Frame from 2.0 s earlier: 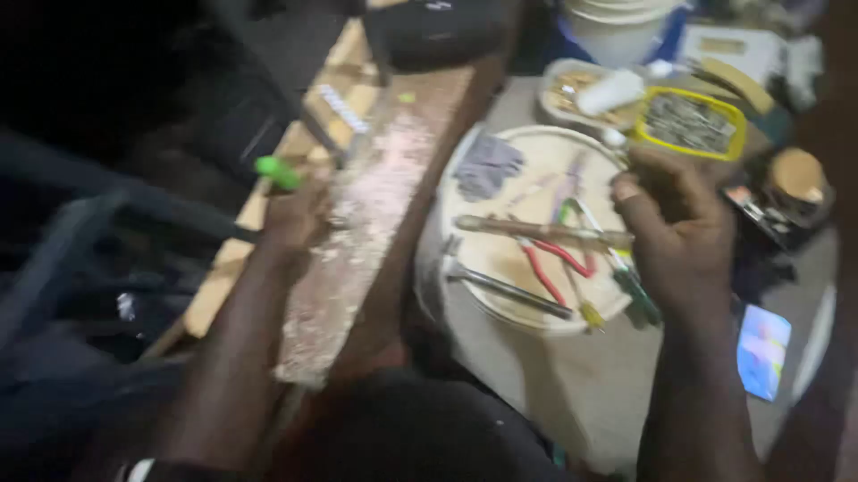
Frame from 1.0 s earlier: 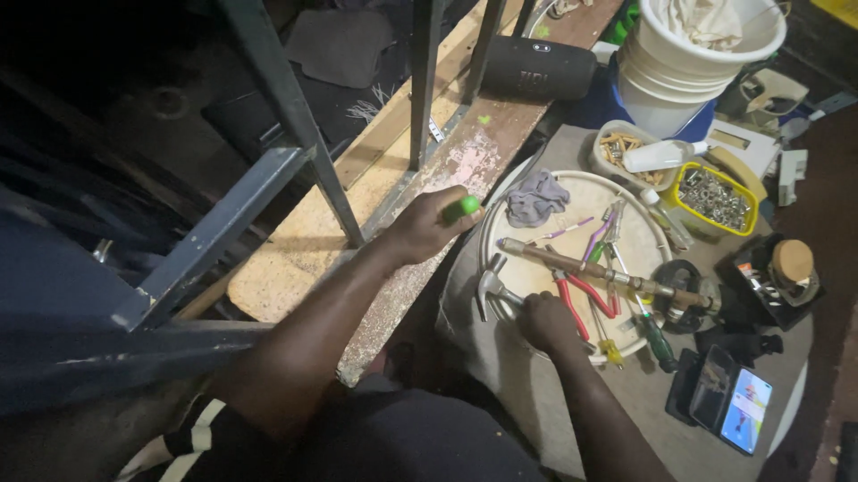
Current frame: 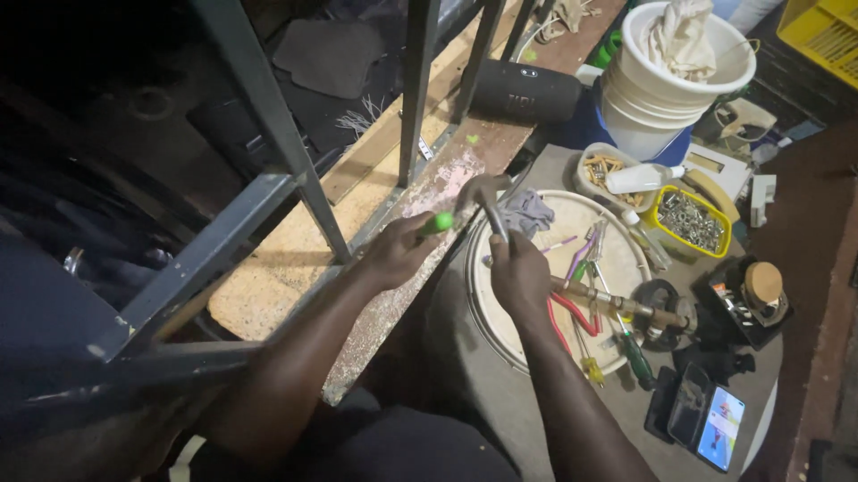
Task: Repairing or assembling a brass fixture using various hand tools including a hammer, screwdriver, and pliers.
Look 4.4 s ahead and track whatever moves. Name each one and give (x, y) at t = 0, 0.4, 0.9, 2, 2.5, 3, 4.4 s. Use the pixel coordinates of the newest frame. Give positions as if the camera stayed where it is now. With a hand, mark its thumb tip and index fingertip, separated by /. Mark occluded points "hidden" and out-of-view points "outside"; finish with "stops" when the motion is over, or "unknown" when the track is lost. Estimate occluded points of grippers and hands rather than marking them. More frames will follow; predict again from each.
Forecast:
metal claw hammer: (497, 225) (458, 219) (454, 248) (518, 313) (524, 301) stops
screwdriver with bright green handle: (437, 225) (423, 228) (415, 235) (382, 217) (404, 226) (454, 271) (450, 313)
left hand: (441, 236)/(449, 217) (425, 232)/(424, 231) (423, 234)/(428, 246) (410, 223)/(425, 231) (418, 236)/(416, 227) (412, 258)/(415, 228) (424, 248)/(406, 251)
right hand: (495, 234)/(507, 231) (464, 229)/(474, 229) (498, 278)/(504, 254) (524, 326)/(530, 314) (471, 275)/(494, 235) (453, 279)/(462, 270) (458, 335)/(459, 304)

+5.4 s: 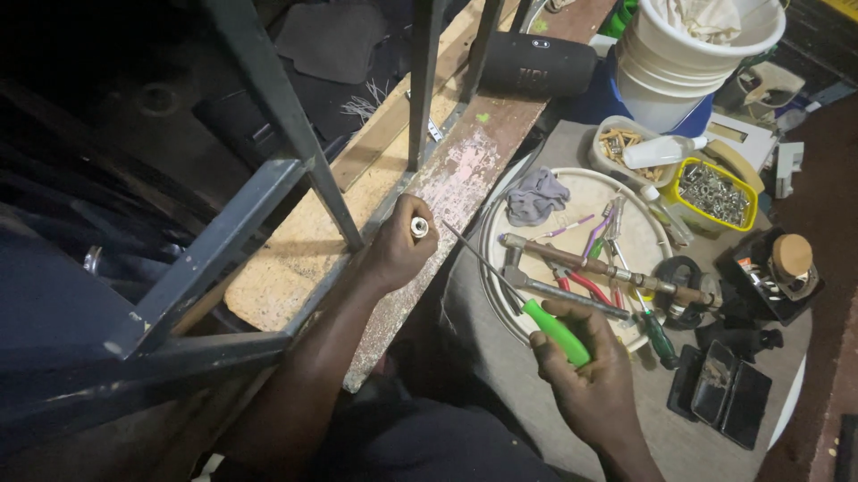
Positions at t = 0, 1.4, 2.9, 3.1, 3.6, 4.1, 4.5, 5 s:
metal claw hammer: (550, 291) (550, 291) (550, 291) (550, 291) (566, 300) (821, 370) outside (691, 313)
screwdriver with bright green handle: (531, 308) (485, 230) (470, 203) (463, 203) (457, 206) (456, 208) (463, 212) (439, 202)
left hand: (432, 231)/(422, 216) (432, 248)/(432, 223) (493, 216)/(493, 200) (489, 222)/(483, 222) (489, 223)/(473, 233) (486, 223)/(461, 233) (495, 229)/(474, 237) (474, 206)/(451, 214)
right hand: (537, 338)/(545, 313) (489, 234)/(503, 214) (467, 235)/(473, 196) (540, 252)/(538, 241) (541, 295)/(548, 290) (608, 263)/(574, 275) (634, 250)/(592, 270) (560, 231)/(544, 243)

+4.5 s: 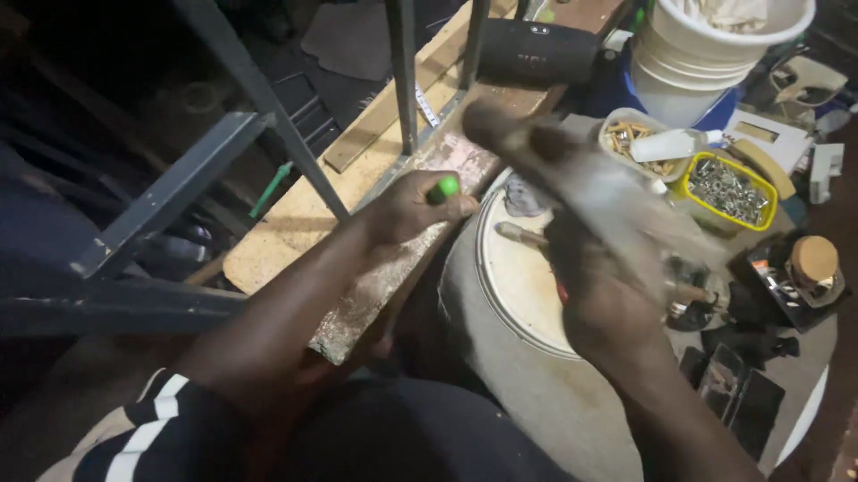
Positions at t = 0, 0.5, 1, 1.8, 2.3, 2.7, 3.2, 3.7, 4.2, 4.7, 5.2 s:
metal claw hammer: (583, 201) hidden hidden hidden (401, 122) (372, 179) (522, 195) (525, 207) (543, 303) (537, 251) (537, 251)
screwdriver with bright green handle: (442, 189) (418, 179) (413, 161) (399, 177) (406, 173) (411, 192) (424, 187) (430, 187) (420, 233) (472, 251) (509, 250)
left hand: (473, 206)/(453, 214) (455, 184)/(433, 192) (452, 186)/(441, 193) (453, 192)/(431, 201) (457, 204)/(439, 213) (458, 211)/(443, 216) (463, 210)/(436, 216) (460, 222)/(454, 223) (432, 233)/(436, 237) (456, 257)/(463, 253) (416, 186)/(434, 212)
right hand: (598, 222)/(559, 245) (519, 200)/(510, 215) (541, 207)/(496, 167) (506, 185)/(491, 177) (528, 213)/(496, 180) (508, 217)/(488, 191) (565, 226)/(542, 186) (522, 258)/(510, 260) (536, 305)/(548, 308) (464, 281)/(479, 261) (498, 302)/(509, 281)

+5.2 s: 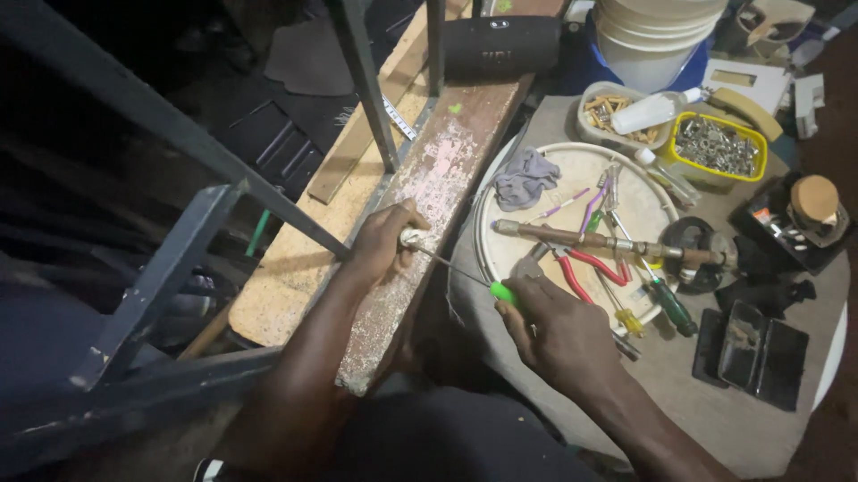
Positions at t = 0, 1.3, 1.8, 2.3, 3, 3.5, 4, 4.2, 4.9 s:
screwdriver with bright green handle: (495, 288) (519, 258) (540, 307) (595, 317) (630, 270) stops
small brass fixture with white end: (410, 238) (405, 258) (406, 271) (413, 271) (472, 267) (494, 255) (502, 241) (493, 241) (495, 247)
red-handled pliers: (574, 261) (574, 261) (574, 261) (574, 261) (574, 261) (576, 254) (576, 252) (577, 244) (599, 204)
left hand: (402, 203)/(425, 224) (376, 214)/(410, 238) (370, 229)/(443, 232) (404, 218)/(428, 255) (487, 280)/(492, 254) (508, 270)/(515, 248) (520, 258)/(516, 240) (503, 259)/(513, 238) (493, 267)/(528, 217)
right hand: (503, 308)/(510, 284) (512, 274)/(526, 267) (539, 330)/(557, 301) (588, 328)/(599, 317) (566, 276)/(571, 286) (580, 274)/(587, 274) (577, 280)/(581, 276) (576, 270)/(579, 263) (591, 217)/(589, 219)

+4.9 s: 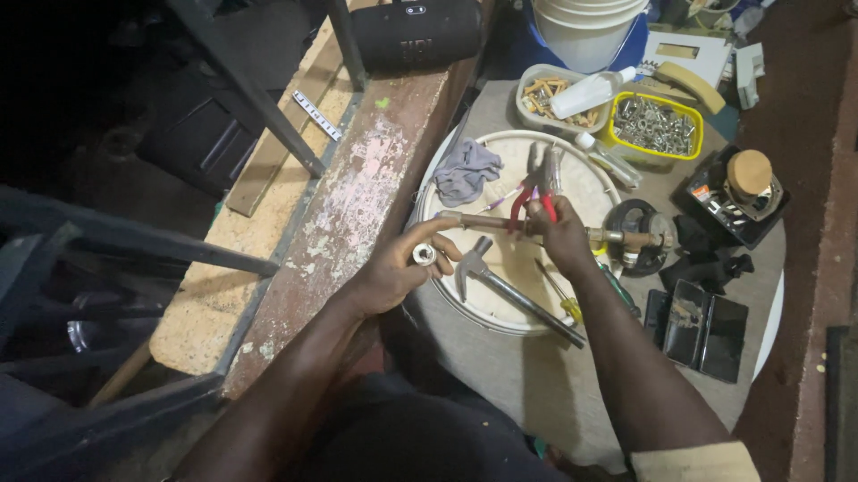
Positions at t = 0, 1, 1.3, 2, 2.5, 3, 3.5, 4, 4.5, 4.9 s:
small brass fixture with white end: (424, 254) (426, 271) (410, 294) (400, 331) (416, 350) (416, 292) (411, 327) (408, 304) (408, 303) (409, 343)
red-handled pliers: (535, 193) (499, 280) (466, 290) (461, 330) (471, 350) (455, 359) (459, 356) (454, 357) (459, 349) (464, 353)
left hand: (423, 276)/(455, 218) (425, 294)/(450, 238) (399, 320)/(454, 271) (424, 379)/(403, 366) (440, 368)/(438, 354) (413, 274)/(408, 276) (424, 365)/(423, 352) (403, 306)/(397, 297) (409, 319)/(403, 317) (421, 390)/(398, 384)
right hand: (532, 205)/(531, 207) (503, 303)/(490, 256) (492, 312)/(467, 285) (476, 341)/(475, 291) (488, 358)/(490, 328) (447, 371)/(466, 374) (469, 374)/(481, 356) (452, 374)/(467, 366) (466, 365)/(474, 347) (475, 361)/(473, 335)

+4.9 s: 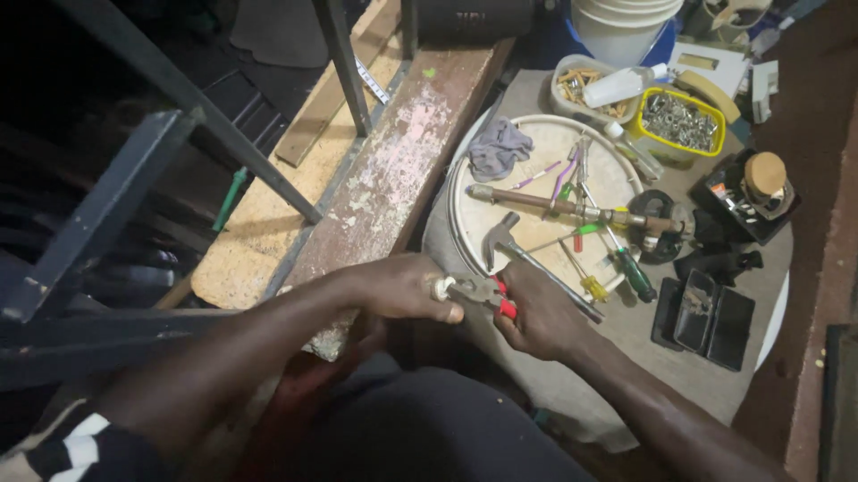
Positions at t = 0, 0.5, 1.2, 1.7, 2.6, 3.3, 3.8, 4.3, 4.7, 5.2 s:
small brass fixture with white end: (441, 288) (440, 262) (450, 262) (463, 228) (466, 251) (460, 248) (460, 230) (464, 292) (466, 246) (460, 296)
red-handled pliers: (497, 297) (487, 303) (511, 259) (509, 261) (515, 277) (510, 277) (505, 266) (518, 274) (511, 290) (515, 285)
left hand: (450, 331)/(426, 327) (445, 259)/(439, 249) (455, 335)/(447, 320) (464, 231)/(454, 214) (470, 262)/(453, 252) (470, 255)/(457, 235) (469, 253)/(453, 217) (469, 325)/(438, 311) (465, 254)/(453, 232) (464, 331)/(445, 325)
right hand: (500, 314)/(501, 289) (488, 328)/(499, 312) (508, 278)/(507, 250) (509, 284)/(513, 262) (514, 291)/(523, 273) (512, 295)/(515, 268) (506, 290)/(512, 272) (526, 278)/(519, 251) (509, 310)/(512, 301) (522, 288)/(515, 266)

